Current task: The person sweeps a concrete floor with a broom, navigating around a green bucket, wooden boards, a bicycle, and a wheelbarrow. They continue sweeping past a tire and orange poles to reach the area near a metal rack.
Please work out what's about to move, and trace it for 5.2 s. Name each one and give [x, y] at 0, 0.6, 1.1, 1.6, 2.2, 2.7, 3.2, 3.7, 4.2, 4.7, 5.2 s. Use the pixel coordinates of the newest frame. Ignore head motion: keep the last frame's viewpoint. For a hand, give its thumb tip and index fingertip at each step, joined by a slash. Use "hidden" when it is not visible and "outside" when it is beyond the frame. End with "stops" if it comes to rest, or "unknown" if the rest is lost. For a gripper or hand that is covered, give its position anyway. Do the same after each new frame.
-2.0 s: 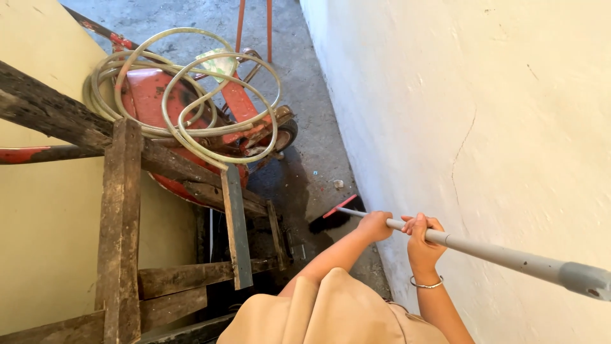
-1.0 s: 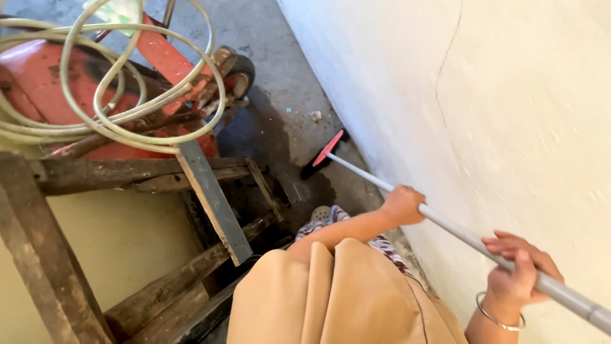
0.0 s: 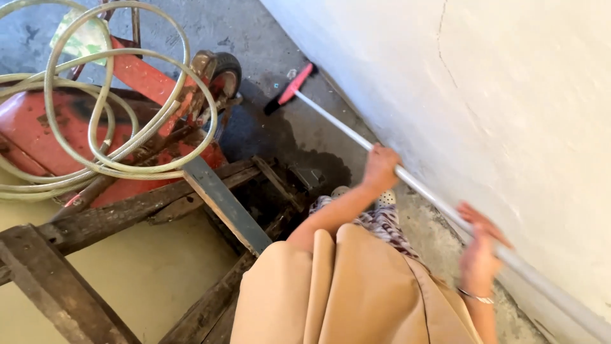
broom with grey handle, pink head and black bristles: [405, 176] [394, 169] [409, 197] [403, 176] [388, 151] [360, 84] [335, 50] [323, 35] [278, 2] outside outside
left hand: [399, 170]/[400, 166] [388, 162]/[385, 154] [396, 189]/[396, 180] [405, 160]/[395, 162] [387, 139]/[382, 141] [359, 74]/[351, 81] [341, 53]/[337, 56] [328, 45]/[323, 43] [292, 17]/[288, 17] outside outside
right hand: [476, 223]/[465, 219] [464, 215]/[453, 213] [460, 233]/[450, 233] [456, 203]/[444, 203] [427, 163]/[418, 167] [407, 90]/[392, 93] [361, 44]/[358, 47] [346, 15]/[343, 27] outside outside outside

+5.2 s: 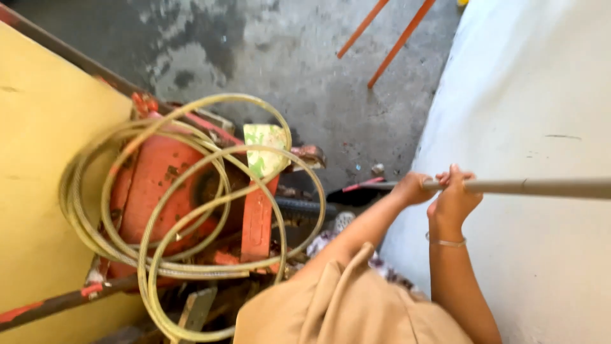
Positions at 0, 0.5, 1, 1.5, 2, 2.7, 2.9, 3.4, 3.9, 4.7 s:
broom with grey handle, pink head and black bristles: [432, 185] [435, 80] outside outside outside [336, 4] [334, 15] [325, 17] [351, 45] [392, 114]
left hand: [440, 184]/[436, 187] [439, 92]/[431, 89] [437, 18]/[429, 13] outside [419, 21]/[424, 19] [331, 43]/[331, 44] [330, 52]/[333, 55] [322, 53]/[327, 47] [342, 71]/[346, 72] [381, 129]/[378, 128]
right hand: [454, 160]/[455, 173] [480, 37]/[486, 58] outside outside outside outside outside outside [334, 24]/[321, 15] [405, 140]/[396, 131]

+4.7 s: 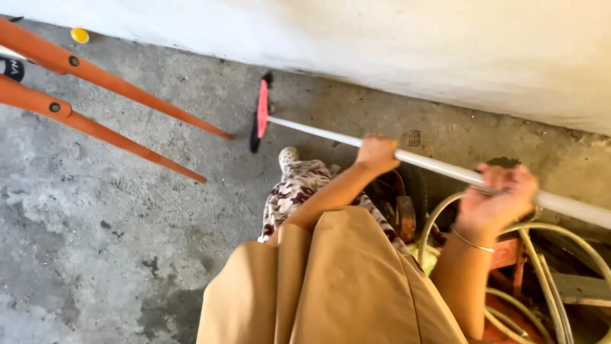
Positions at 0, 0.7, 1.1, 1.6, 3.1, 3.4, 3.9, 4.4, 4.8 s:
broom with grey handle, pink head and black bristles: [406, 157] [393, 149] [474, 170] [363, 136] [236, 101] [314, 88] [349, 141] [333, 184] [342, 176]
left hand: [391, 156]/[389, 158] [384, 150]/[380, 146] [463, 173]/[463, 172] [354, 137]/[353, 135] [233, 92]/[225, 98] [324, 82]/[317, 91] [348, 135]/[346, 131] [338, 178]/[342, 167] [342, 174]/[345, 165]
right hand: [526, 170]/[516, 181] [475, 157]/[473, 178] [566, 183]/[557, 208] [438, 140]/[434, 153] [283, 104]/[276, 104] [392, 75]/[385, 89] [436, 132]/[432, 151] [370, 179]/[369, 195] [423, 163]/[423, 183]

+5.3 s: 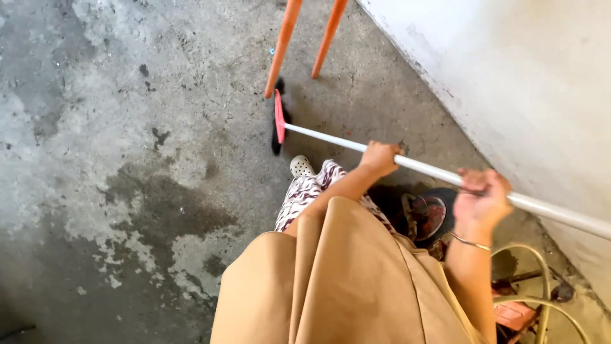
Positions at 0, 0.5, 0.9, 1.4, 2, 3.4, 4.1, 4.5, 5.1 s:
broom with grey handle, pink head and black bristles: [405, 161] [372, 162] [276, 114] [212, 120] [263, 172] [128, 112] [58, 189] [89, 270] outside
left hand: [397, 162]/[401, 156] [364, 159]/[370, 152] [277, 99]/[273, 105] [213, 114]/[222, 120] [269, 163]/[271, 165] [139, 106]/[144, 110] [73, 166]/[87, 167] [112, 260]/[117, 266] outside/[2, 180]
right hand: [496, 172]/[487, 191] [425, 169]/[423, 175] [335, 107]/[339, 124] [156, 20]/[189, 24] [208, 160]/[210, 150] [78, 61]/[83, 51] outside/[3, 190] [31, 265]/[40, 266] outside

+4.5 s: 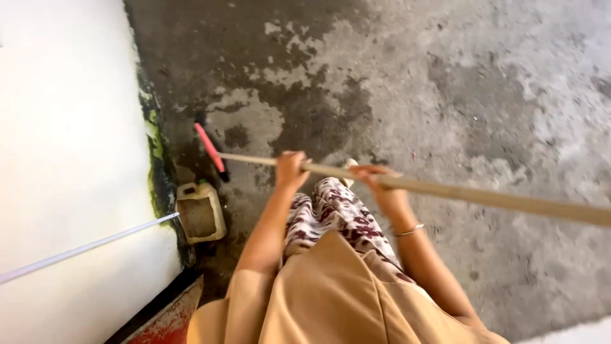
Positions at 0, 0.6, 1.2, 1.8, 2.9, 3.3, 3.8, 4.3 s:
broom with grey handle, pink head and black bristles: [320, 169] [446, 99] [270, 60] [375, 3] outside outside outside outside
left hand: [312, 161]/[305, 165] [435, 111]/[430, 110] [260, 84]/[255, 79] [377, 32]/[374, 33] [396, 9]/[388, 17] outside outside outside
right hand: [360, 172]/[354, 170] [535, 87]/[526, 86] [303, 32]/[295, 37] outside outside outside outside outside

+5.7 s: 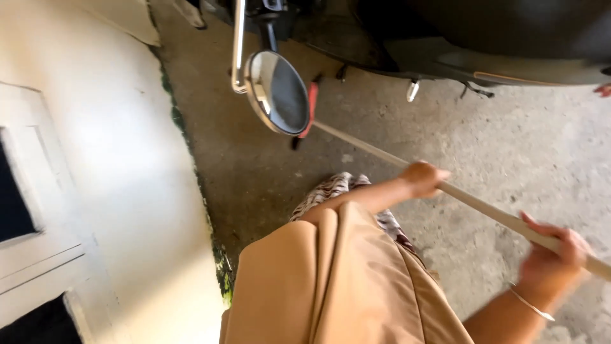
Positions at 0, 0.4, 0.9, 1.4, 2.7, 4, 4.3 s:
broom with grey handle, pink head and black bristles: [451, 190] [302, 138] [501, 226] [519, 288] [598, 285] outside [438, 285]
left hand: [440, 186]/[438, 186] [274, 110]/[271, 106] [481, 219]/[501, 212] [490, 275]/[493, 277] [566, 263]/[568, 264] [346, 334]/[348, 337] [434, 268]/[433, 271]
right hand: [567, 237]/[538, 236] [332, 148]/[321, 147] outside/[597, 293] outside outside outside [413, 328]/[413, 321]

